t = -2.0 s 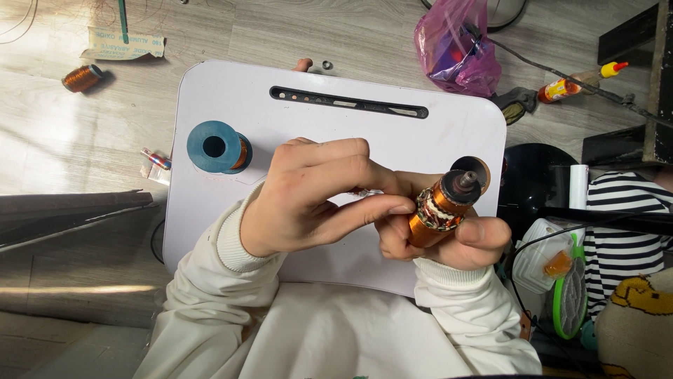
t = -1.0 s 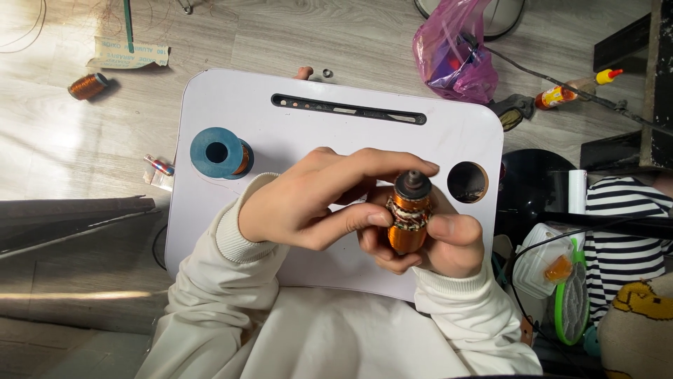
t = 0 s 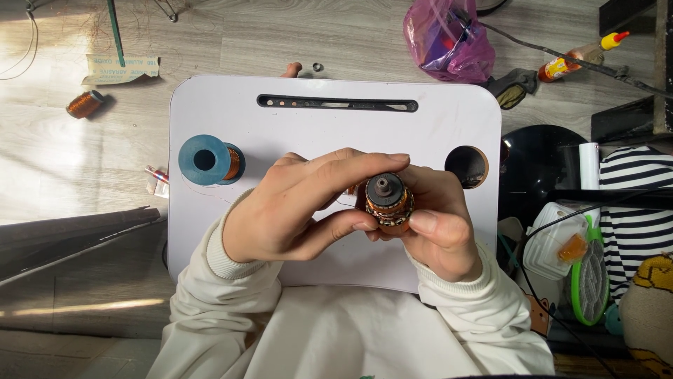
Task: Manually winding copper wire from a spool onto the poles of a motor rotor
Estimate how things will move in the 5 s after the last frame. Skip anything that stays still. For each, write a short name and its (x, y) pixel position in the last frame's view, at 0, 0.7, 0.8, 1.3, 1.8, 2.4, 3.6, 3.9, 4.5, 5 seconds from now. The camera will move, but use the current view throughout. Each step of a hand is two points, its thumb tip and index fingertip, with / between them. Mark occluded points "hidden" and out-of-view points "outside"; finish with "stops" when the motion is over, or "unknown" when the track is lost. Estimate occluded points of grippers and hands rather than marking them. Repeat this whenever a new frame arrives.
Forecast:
copper-wound motor rotor: (388, 202) (391, 201) (391, 203) (393, 201) (398, 204) (401, 205) (406, 211) (397, 207) (383, 221) (395, 212)
left hand: (376, 224)/(396, 163) (376, 221)/(396, 162) (377, 221)/(396, 162) (378, 224)/(396, 162) (378, 226)/(400, 167) (377, 226)/(400, 167) (382, 235)/(403, 175) (371, 226)/(400, 172) (365, 241)/(392, 195) (378, 228)/(375, 192)
right hand: (420, 224)/(367, 190) (413, 228)/(373, 199) (415, 229)/(376, 205) (412, 233)/(381, 209) (408, 240)/(383, 216) (411, 241)/(386, 218) (411, 248)/(382, 215) (415, 238)/(377, 221) (412, 248)/(366, 219) (418, 243)/(374, 213)

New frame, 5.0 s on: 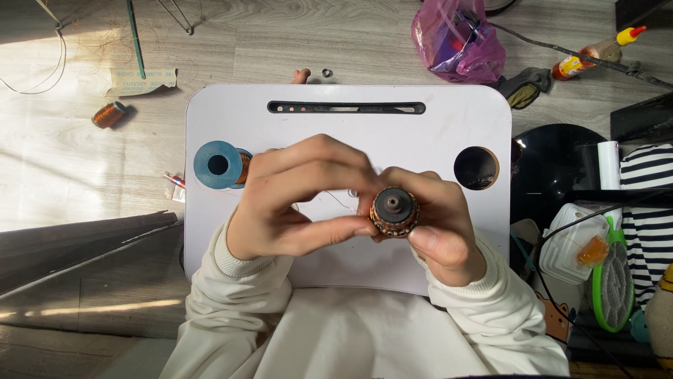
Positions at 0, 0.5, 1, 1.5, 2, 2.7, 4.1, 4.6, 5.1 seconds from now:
copper-wound motor rotor: (394, 212) (411, 193) (409, 196) (408, 198) (408, 201) (403, 202) (387, 208) (391, 215) (392, 215)
left hand: (376, 228)/(371, 192) (365, 215)/(359, 208) (360, 202)/(358, 194) (366, 200)/(361, 190) (367, 202)/(365, 194) (361, 202)/(359, 194) (348, 205)/(345, 196) (351, 209)/(348, 198) (352, 207)/(349, 199)
right hand: (417, 242)/(375, 213) (425, 223)/(384, 189) (419, 228)/(381, 195) (418, 229)/(382, 198) (423, 231)/(383, 203) (417, 237)/(376, 205) (398, 236)/(366, 209) (415, 245)/(375, 216) (419, 250)/(375, 215)

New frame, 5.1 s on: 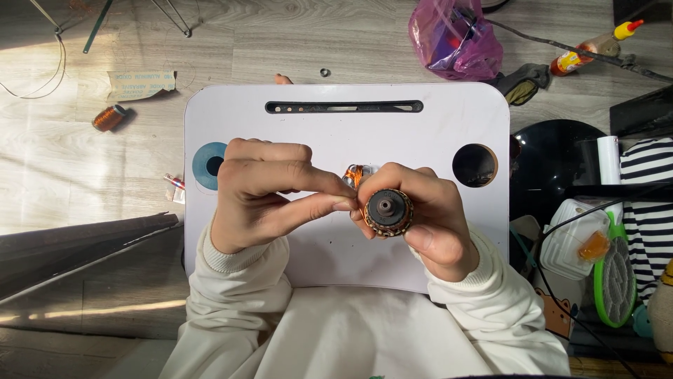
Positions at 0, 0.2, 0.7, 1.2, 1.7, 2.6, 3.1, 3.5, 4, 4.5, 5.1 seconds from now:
copper-wound motor rotor: (388, 213) (387, 212) (388, 214) (384, 218) (383, 223) (388, 214) (388, 201) (386, 181) (389, 177) (389, 183) (376, 204)
left hand: (348, 205)/(344, 197) (345, 205)/(344, 197) (347, 207)/(344, 199) (344, 209)/(341, 199) (343, 211)/(340, 201) (350, 209)/(346, 201) (345, 199)/(344, 190) (343, 197)/(339, 188) (355, 201)/(337, 191) (350, 206)/(344, 163) (357, 232)/(361, 189)
right hand: (415, 247)/(371, 213) (412, 245)/(369, 212) (416, 251)/(369, 218) (410, 248)/(366, 217) (412, 240)/(364, 218) (418, 209)/(372, 196) (397, 232)/(391, 174) (412, 190)/(369, 160) (391, 198)/(368, 160) (400, 200)/(363, 173) (408, 211)/(357, 197)

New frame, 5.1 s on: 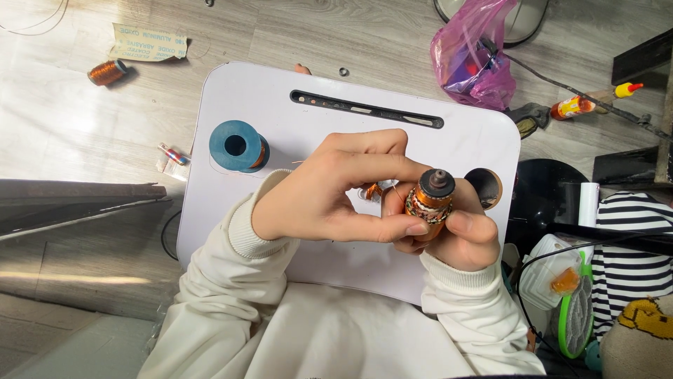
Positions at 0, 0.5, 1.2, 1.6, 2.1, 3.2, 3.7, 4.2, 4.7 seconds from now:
copper-wound motor rotor: (429, 205) (434, 191) (453, 196) (450, 198) (453, 202) (448, 219) (441, 218) (447, 210) (447, 208)
left hand: (415, 230)/(429, 189) (430, 223)/(441, 175) (416, 196)/(411, 190) (416, 196)/(407, 189) (412, 200)/(407, 191) (411, 205)/(408, 197) (404, 201)/(397, 191) (407, 191)/(400, 182) (406, 191)/(399, 182)
right hand: (454, 218)/(398, 196) (460, 199)/(406, 186) (486, 201)/(435, 182) (490, 204)/(433, 191) (463, 222)/(451, 184) (491, 210)/(424, 226) (473, 220)/(414, 221) (456, 234)/(424, 210) (453, 241)/(422, 205)

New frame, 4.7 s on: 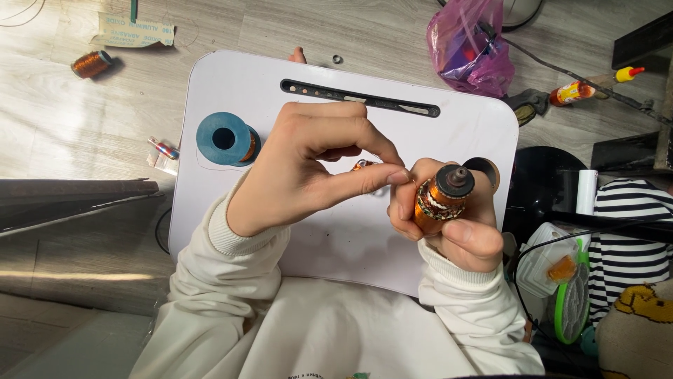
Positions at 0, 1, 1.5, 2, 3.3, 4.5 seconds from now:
copper-wound motor rotor: (442, 198) (446, 202) (445, 204) (441, 187) (427, 199) (418, 202)
left hand: (398, 181)/(390, 171) (398, 189)/(391, 180) (400, 185)/(399, 168) (394, 225)/(415, 170) (419, 225)/(430, 172) (410, 228)/(428, 180)
right hand: (448, 232)/(415, 195) (453, 234)/(423, 205) (451, 236)/(409, 206) (444, 217)/(413, 189) (395, 202)/(466, 124) (371, 199)/(455, 125)

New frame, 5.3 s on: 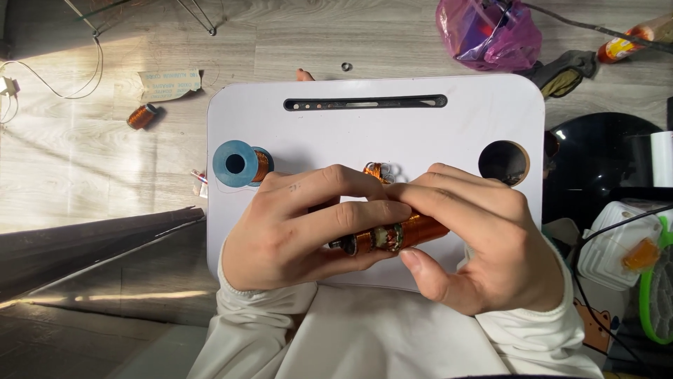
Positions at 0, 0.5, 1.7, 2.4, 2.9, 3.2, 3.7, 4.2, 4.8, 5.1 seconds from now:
copper-wound motor rotor: (400, 234) (413, 240) (446, 211) (455, 212) (444, 202) (447, 202) (453, 190) (426, 176) (426, 174) (433, 175)
left hand: (394, 247)/(401, 208) (405, 245)/(409, 215) (408, 230)/(410, 223) (411, 217)/(434, 232) (406, 212)/(411, 204) (409, 213)/(416, 208) (424, 206)/(427, 192) (402, 170)/(404, 169) (407, 174)/(416, 163) (407, 175)/(419, 164)
right hand: (406, 258)/(392, 202) (428, 268)/(410, 200) (436, 262)/(441, 166) (442, 260)/(454, 180) (438, 249)/(440, 155) (438, 250)/(444, 164) (436, 244)/(429, 147) (466, 207)/(512, 68) (425, 207)/(415, 141) (422, 207)/(419, 145)

